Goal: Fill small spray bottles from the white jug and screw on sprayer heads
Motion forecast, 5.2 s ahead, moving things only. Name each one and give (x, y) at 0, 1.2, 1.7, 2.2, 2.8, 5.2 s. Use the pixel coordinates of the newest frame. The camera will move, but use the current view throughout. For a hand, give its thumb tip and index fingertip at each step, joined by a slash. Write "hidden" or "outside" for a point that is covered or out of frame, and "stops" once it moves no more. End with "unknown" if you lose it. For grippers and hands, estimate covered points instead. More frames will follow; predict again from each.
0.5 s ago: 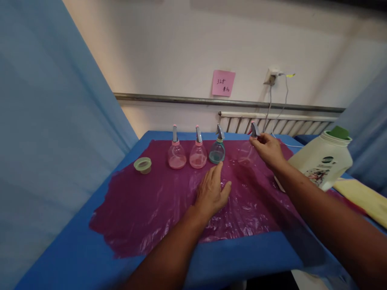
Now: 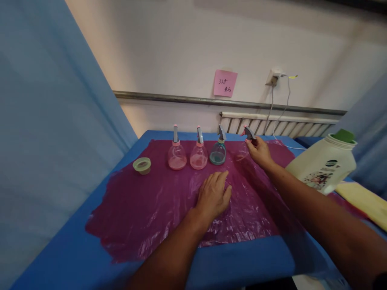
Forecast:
teal bottle: (218, 153) (218, 153) (228, 170) (228, 183) (227, 184) hidden
gray and green sprayer head: (221, 133) (221, 133) (235, 146) (238, 161) (233, 164) (221, 183)
left hand: (228, 187)/(229, 173) (224, 183)/(224, 169) (230, 182)/(217, 159) (237, 191)/(229, 171) (238, 191)/(231, 171) unknown
right hand: (245, 139)/(247, 140) (218, 144)/(222, 136) (229, 156)/(231, 150) (230, 173)/(237, 165) (234, 173)/(243, 152) (217, 188)/(209, 176)

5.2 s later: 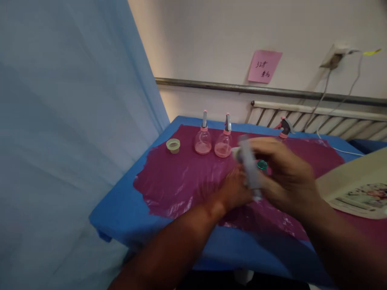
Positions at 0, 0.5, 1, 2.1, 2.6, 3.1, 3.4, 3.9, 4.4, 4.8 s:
teal bottle: hidden (258, 174) (250, 167) (248, 168) (250, 169) (250, 170) (251, 170) (248, 168) (238, 169) (231, 162)
gray and green sprayer head: (248, 165) (173, 190) (183, 182) stops
white jug with green spout: (360, 187) (360, 187) (360, 187) (369, 174) outside (345, 163) (322, 164) (310, 165) (308, 165) (307, 167)
right hand: (242, 170)/(237, 156) (173, 183)/(171, 184) (251, 181)/(245, 168) outside outside unknown

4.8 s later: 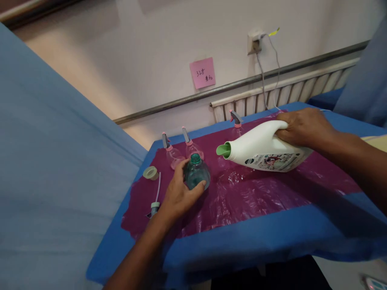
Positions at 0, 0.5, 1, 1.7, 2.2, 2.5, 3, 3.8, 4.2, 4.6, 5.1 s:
teal bottle: (197, 173) (198, 174) (198, 175) (198, 177) (198, 176) (198, 176) (200, 172) (200, 170) (201, 169) (201, 168) (203, 166)
white jug with green spout: (267, 147) (263, 151) stops
left hand: (202, 181)/(191, 160) (201, 185)/(197, 162) (198, 187)/(201, 161) (196, 188)/(201, 168) (196, 189)/(203, 165) (196, 189)/(204, 165) (195, 185)/(205, 162) (195, 180)/(205, 157) (195, 180)/(206, 157) (195, 178)/(206, 156) (194, 176)/(207, 155)
right hand: (274, 129)/(277, 127) (265, 132)/(269, 130) (258, 136)/(265, 134) (259, 135)/(263, 135) (258, 137)/(263, 136) (256, 138)/(262, 136) (257, 134)/(263, 135) stops

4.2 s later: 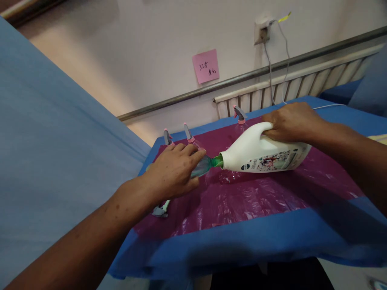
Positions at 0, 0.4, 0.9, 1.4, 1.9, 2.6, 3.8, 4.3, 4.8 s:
teal bottle: (201, 167) (202, 165) (203, 164) (207, 160) (213, 157) (215, 153) (218, 166) (227, 169) (226, 169)
gray and green sprayer head: (161, 210) (161, 210) (161, 210) (161, 210) (161, 210) (161, 210) (161, 210) (161, 210) (158, 220)
white jug with green spout: (265, 150) (265, 149) (265, 149) (267, 147) (269, 146) (275, 146) (289, 141) (278, 155) (278, 155)
left hand: (195, 177)/(207, 155) (195, 176)/(207, 153) (195, 173)/(208, 153) (196, 166)/(208, 153) (202, 155)/(212, 152) (200, 153)/(216, 148) (225, 173)/(213, 156) (235, 179)/(222, 159) unknown
right hand: (261, 130)/(267, 129) (261, 130)/(267, 129) (261, 129)/(268, 128) (262, 128)/(268, 128) (263, 127)/(270, 127) (268, 126)/(274, 125) (350, 137)/(353, 140) unknown

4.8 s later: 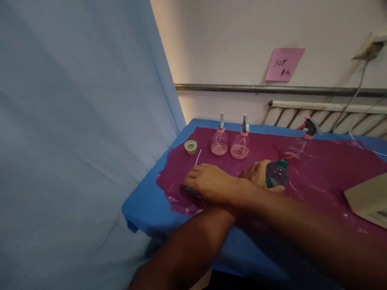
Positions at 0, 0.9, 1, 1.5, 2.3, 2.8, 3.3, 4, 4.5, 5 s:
gray and green sprayer head: (192, 191) (292, 119) (353, 96) (298, 142) (289, 155) (280, 154) (280, 153) (279, 147) (280, 147) (283, 146)
right hand: (192, 187)/(192, 190) (281, 130)/(286, 106) (317, 114)/(330, 93) (288, 148)/(292, 141) (281, 161)/(279, 153) (275, 161)/(285, 153) (286, 159)/(288, 142) (276, 159)/(286, 144) (282, 159)/(283, 141) (274, 157)/(283, 148)

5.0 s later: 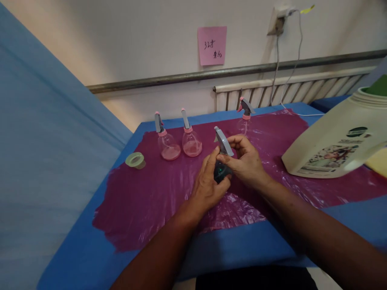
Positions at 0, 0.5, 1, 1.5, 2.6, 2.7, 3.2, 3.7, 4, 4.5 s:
teal bottle: (222, 168) (222, 168) (222, 171) (223, 169) (225, 168) (227, 162) (220, 138) (217, 140) (217, 140) hidden
gray and green sprayer head: (223, 142) (225, 141) (225, 142) (225, 142) (226, 142) (230, 131) (221, 112) (218, 116) stops
left hand: (227, 176)/(217, 147) (229, 176)/(220, 147) (229, 177)/(218, 147) (229, 177)/(219, 146) (232, 179)/(217, 147) (231, 177)/(215, 147) (227, 176)/(228, 168) (228, 177)/(229, 172) stops
right hand: (216, 157)/(224, 143) (222, 156)/(222, 133) (217, 158)/(225, 131) (221, 157)/(226, 133) (222, 157)/(225, 150) (225, 148)/(228, 140) (218, 124)/(222, 120) (225, 129)/(228, 112) (192, 138)/(193, 123) (188, 133)/(191, 125)

